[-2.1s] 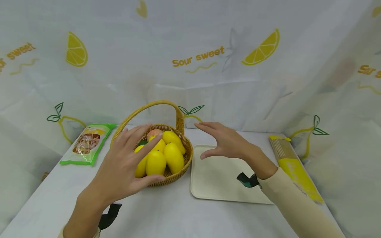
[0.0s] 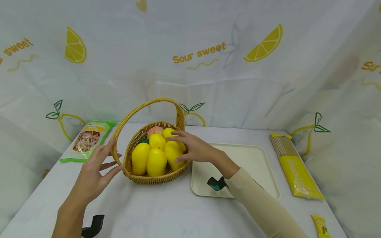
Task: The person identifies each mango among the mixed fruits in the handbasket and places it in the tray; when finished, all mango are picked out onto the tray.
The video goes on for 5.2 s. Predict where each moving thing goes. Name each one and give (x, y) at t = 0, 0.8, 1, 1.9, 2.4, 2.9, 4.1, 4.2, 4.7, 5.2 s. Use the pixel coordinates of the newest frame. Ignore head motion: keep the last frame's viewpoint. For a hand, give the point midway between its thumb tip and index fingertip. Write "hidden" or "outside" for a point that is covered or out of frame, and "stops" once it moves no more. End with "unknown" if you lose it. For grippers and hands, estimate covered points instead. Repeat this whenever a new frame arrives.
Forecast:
yellow mango: (174, 155) (174, 156) (174, 156) (173, 142) (181, 137) (204, 133) (210, 153) stops
right hand: (174, 151) (175, 154) (176, 154) (176, 140) (186, 134) (210, 129) (214, 146) (214, 146) stops

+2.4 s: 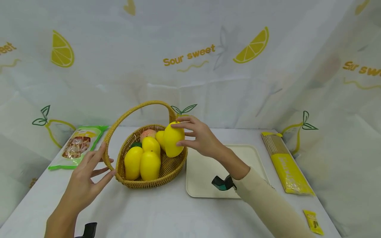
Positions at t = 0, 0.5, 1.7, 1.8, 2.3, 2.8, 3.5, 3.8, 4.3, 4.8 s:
yellow mango: (174, 139) (196, 134) (203, 154) stops
right hand: (179, 136) (203, 130) (208, 146) (207, 147) (206, 148) (207, 149) (209, 148) (208, 148) (208, 148) (208, 144)

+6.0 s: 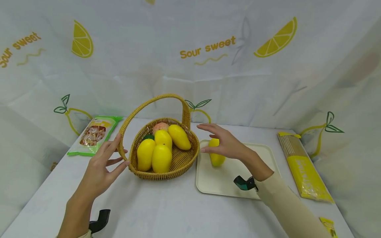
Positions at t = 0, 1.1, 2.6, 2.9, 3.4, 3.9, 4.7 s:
yellow mango: (162, 159) (162, 159) (161, 159) (162, 159) (163, 158) (167, 154) (183, 142)
right hand: (203, 139) (175, 149) (161, 155) (162, 156) (163, 154) (168, 148) (185, 133)

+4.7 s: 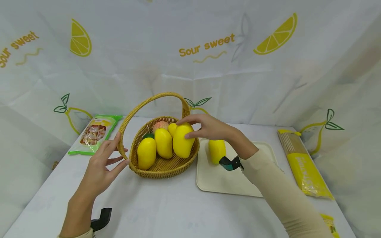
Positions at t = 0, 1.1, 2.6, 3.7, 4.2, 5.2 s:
yellow mango: (183, 140) (225, 133) (235, 148) (232, 148) (232, 148) (237, 150)
right hand: (185, 131) (232, 125) (238, 142) (235, 140) (236, 140) (234, 132)

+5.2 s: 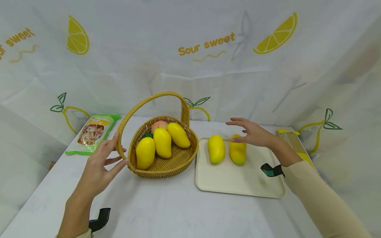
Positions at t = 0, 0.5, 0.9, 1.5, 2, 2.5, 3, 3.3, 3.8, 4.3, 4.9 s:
yellow mango: (179, 135) (179, 135) (179, 135) (179, 135) (179, 135) (179, 135) (179, 135) (178, 135) (179, 138) (180, 144) (180, 146)
right hand: (233, 132) (225, 128) (216, 130) (196, 135) (185, 136) (178, 133) (176, 133) (174, 134) (174, 133) (176, 137) (177, 141)

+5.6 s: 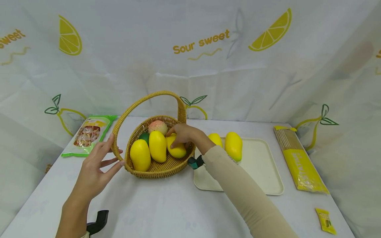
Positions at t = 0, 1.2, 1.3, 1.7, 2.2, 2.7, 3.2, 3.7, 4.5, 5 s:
yellow mango: (176, 145) (180, 137) (180, 136) (191, 131) (212, 125) (231, 125) (245, 133) (252, 135) (252, 147) (252, 148)
right hand: (172, 142) (176, 133) (177, 131) (192, 128) (214, 121) (235, 121) (249, 129) (255, 130) (253, 142) (254, 142)

